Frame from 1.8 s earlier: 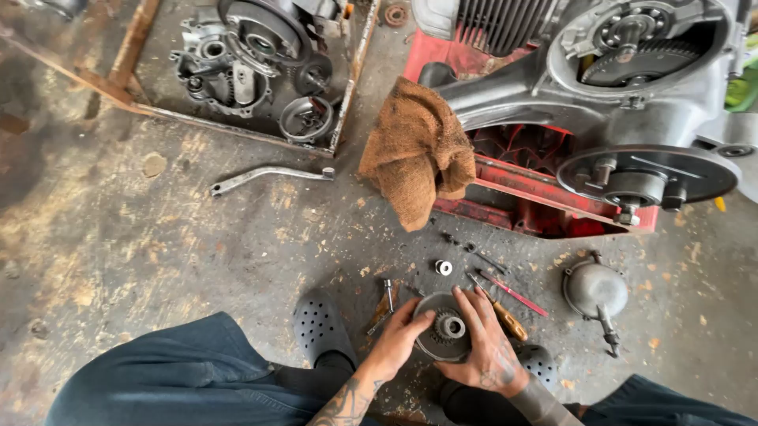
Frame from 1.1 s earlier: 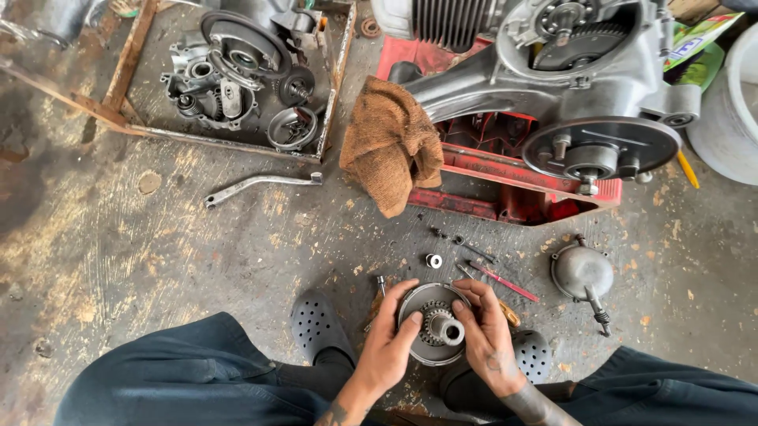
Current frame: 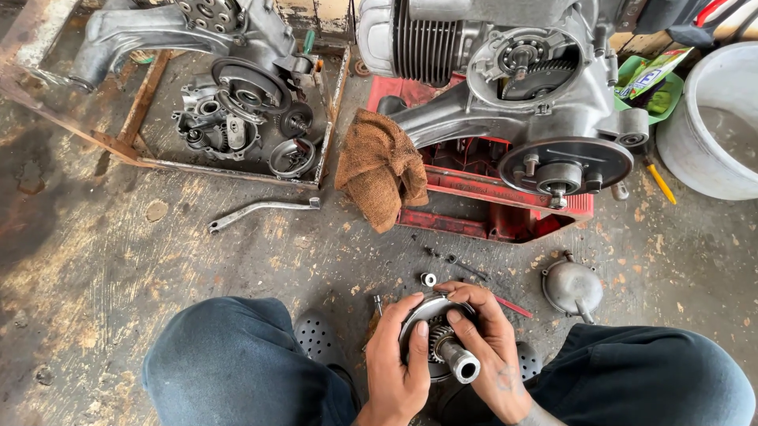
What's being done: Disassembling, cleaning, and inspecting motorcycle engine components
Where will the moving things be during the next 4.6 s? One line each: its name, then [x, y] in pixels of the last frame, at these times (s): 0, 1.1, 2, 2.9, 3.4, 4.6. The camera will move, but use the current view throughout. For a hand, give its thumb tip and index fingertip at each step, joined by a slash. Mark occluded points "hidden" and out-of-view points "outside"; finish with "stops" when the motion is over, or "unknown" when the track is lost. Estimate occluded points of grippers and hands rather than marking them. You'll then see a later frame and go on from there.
clutch assembly with gear and shaft: [441, 340] [415, 313] [427, 311] [453, 301] [443, 332] [391, 305]
left hand: [423, 330]/[422, 300] [392, 312]/[387, 287] [413, 310]/[406, 288] [444, 317]/[430, 278] [423, 296]/[450, 296] [373, 298]/[394, 266]
right hand: [453, 320]/[448, 301] [482, 356]/[460, 265] [418, 312]/[423, 285] [441, 305]/[438, 271] [433, 335]/[423, 319] [406, 330]/[415, 271]

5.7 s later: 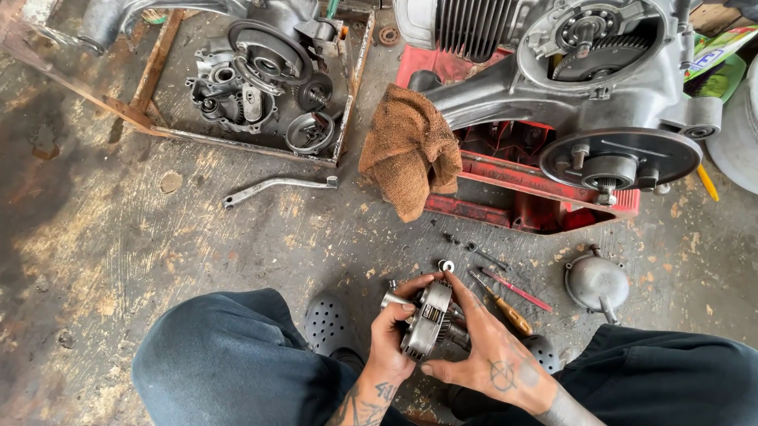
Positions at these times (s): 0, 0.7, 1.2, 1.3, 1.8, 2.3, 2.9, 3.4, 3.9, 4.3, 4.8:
right hand: [432, 373]/[449, 275] [435, 366]/[432, 277] [433, 367]/[429, 282] [432, 366]/[428, 284] [430, 369]/[424, 286] [430, 369]/[428, 277] [432, 369]/[427, 279] [435, 368]/[434, 277] [435, 365]/[433, 281] [428, 363]/[431, 287] [437, 366]/[434, 288]

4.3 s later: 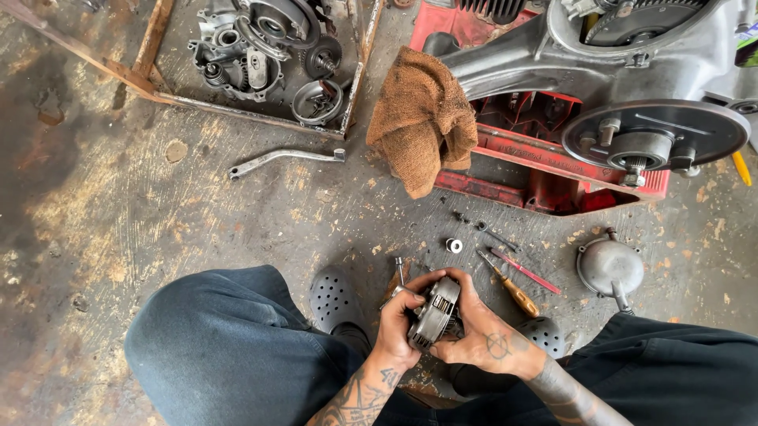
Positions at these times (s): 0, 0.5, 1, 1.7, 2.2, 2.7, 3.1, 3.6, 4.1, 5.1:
thin metal retaining ring: hidden hidden hidden hidden [504, 325] [515, 331] [522, 334] [521, 322] [525, 317] [536, 311]
left hand: [416, 303]/[441, 275] [416, 304]/[441, 278] [418, 301]/[445, 275] [423, 312]/[454, 281] [424, 313]/[453, 282] [425, 313]/[454, 284] [424, 315]/[456, 282] [423, 315]/[454, 282] [424, 315]/[455, 282] [419, 291]/[452, 288]
right hand: [437, 350]/[441, 271] [446, 353]/[445, 272] [446, 362]/[453, 263] [471, 332]/[449, 267] [470, 338]/[449, 274] [473, 336]/[451, 273] [479, 336]/[458, 265] [462, 359]/[454, 267] [463, 361]/[456, 268] [481, 297]/[472, 275]

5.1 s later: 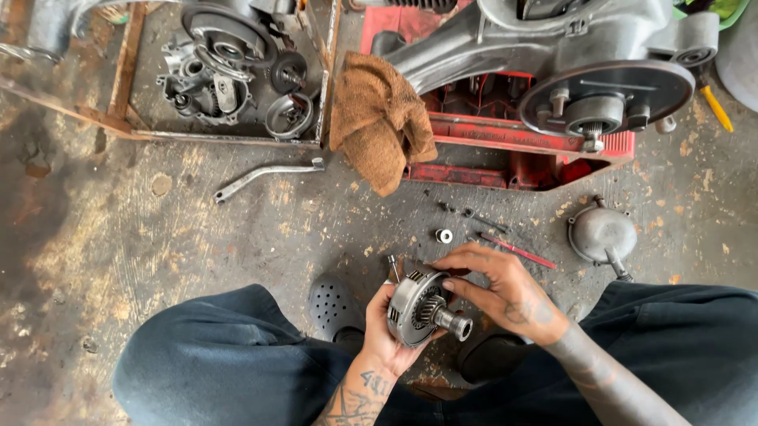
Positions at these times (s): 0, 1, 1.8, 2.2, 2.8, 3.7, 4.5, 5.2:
clutch assembly with gear and shaft: [419, 308] [420, 307] [330, 284] [360, 280] [394, 285] [371, 283] [320, 282] [332, 273]
thin metal retaining ring: [432, 302] [476, 311] [516, 268] [498, 279] stops
dark clutch friction plate: hidden [414, 306] [327, 286] [356, 282] [392, 284] [432, 236] [390, 236] [384, 225]
left hand: [398, 289]/[430, 282] [389, 284]/[432, 278] [301, 285]/[331, 249] [332, 265]/[365, 244] [369, 271]/[398, 261] [346, 274]/[373, 251] [293, 282]/[319, 254] [301, 271]/[330, 247]
right hand: [449, 287]/[437, 267] [473, 273]/[454, 267] [526, 256]/[528, 255] [514, 261]/[519, 246] [395, 335]/[417, 239] [470, 246]/[440, 220] [413, 244]/[411, 236] [406, 245]/[415, 219]

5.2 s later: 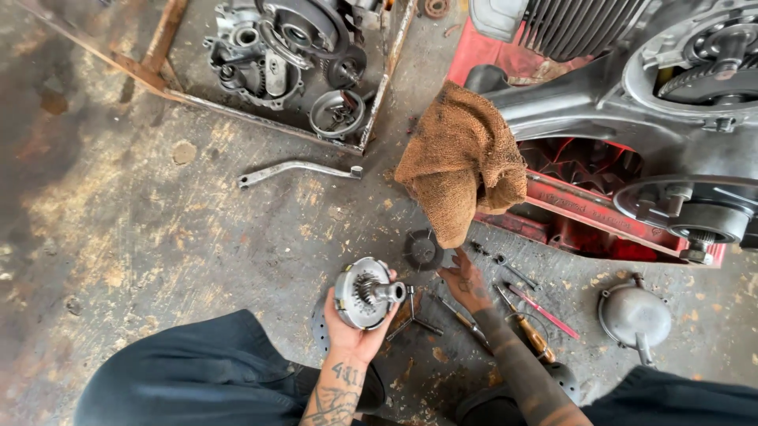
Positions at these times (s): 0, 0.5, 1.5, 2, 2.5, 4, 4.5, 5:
clutch assembly with gear and shaft: [366, 292] [435, 336] [442, 355] [444, 361] [376, 285] [357, 264] [343, 278] [343, 278]
stack of clutch plates: hidden hidden [482, 373] [478, 359] [528, 338] [512, 332] [597, 364] [458, 397]
left hand: [334, 283]/[369, 263] [410, 311]/[442, 295] [437, 371]/[466, 326] [435, 372]/[462, 325] [350, 276]/[376, 257] [358, 276]/[378, 269] [408, 272]/[423, 267] [450, 360]/[489, 356]
right hand: [440, 273]/[454, 247] [477, 359]/[482, 298] [482, 339]/[445, 324] [482, 364]/[449, 315] [560, 351]/[525, 280] [539, 333]/[502, 280] [664, 364]/[594, 290] outside/[456, 360]

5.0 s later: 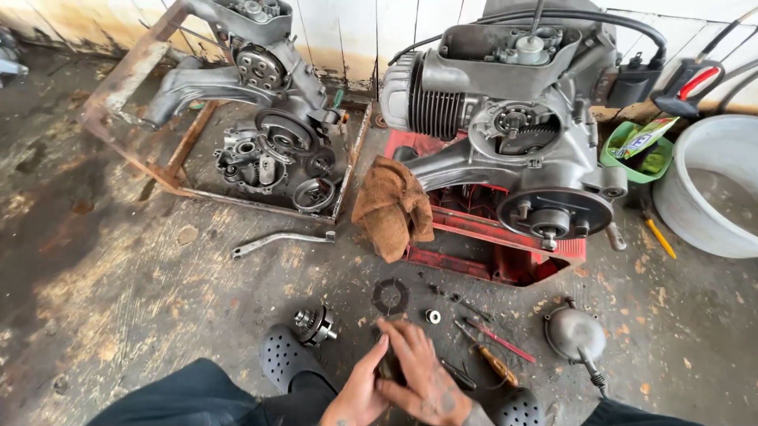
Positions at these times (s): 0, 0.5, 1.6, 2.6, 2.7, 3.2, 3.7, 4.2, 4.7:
stack of clutch plates: [388, 361] [382, 346] [384, 340] [376, 342] [379, 345] [383, 350] [391, 355] [390, 354] [382, 351]
left hand: [384, 341]/[414, 337] [368, 322]/[391, 318] [369, 330]/[391, 324] [367, 337]/[389, 335] [370, 338]/[390, 338] [375, 338]/[399, 337] [374, 335]/[399, 337] [373, 335]/[397, 329] [364, 331]/[388, 329]
right hand: [381, 386]/[379, 321] [368, 381]/[374, 308] [382, 366]/[385, 302] [371, 367]/[370, 306] [374, 368]/[373, 306] [387, 369]/[375, 308] [397, 381]/[381, 317] [383, 379]/[387, 317] [384, 374]/[374, 314]

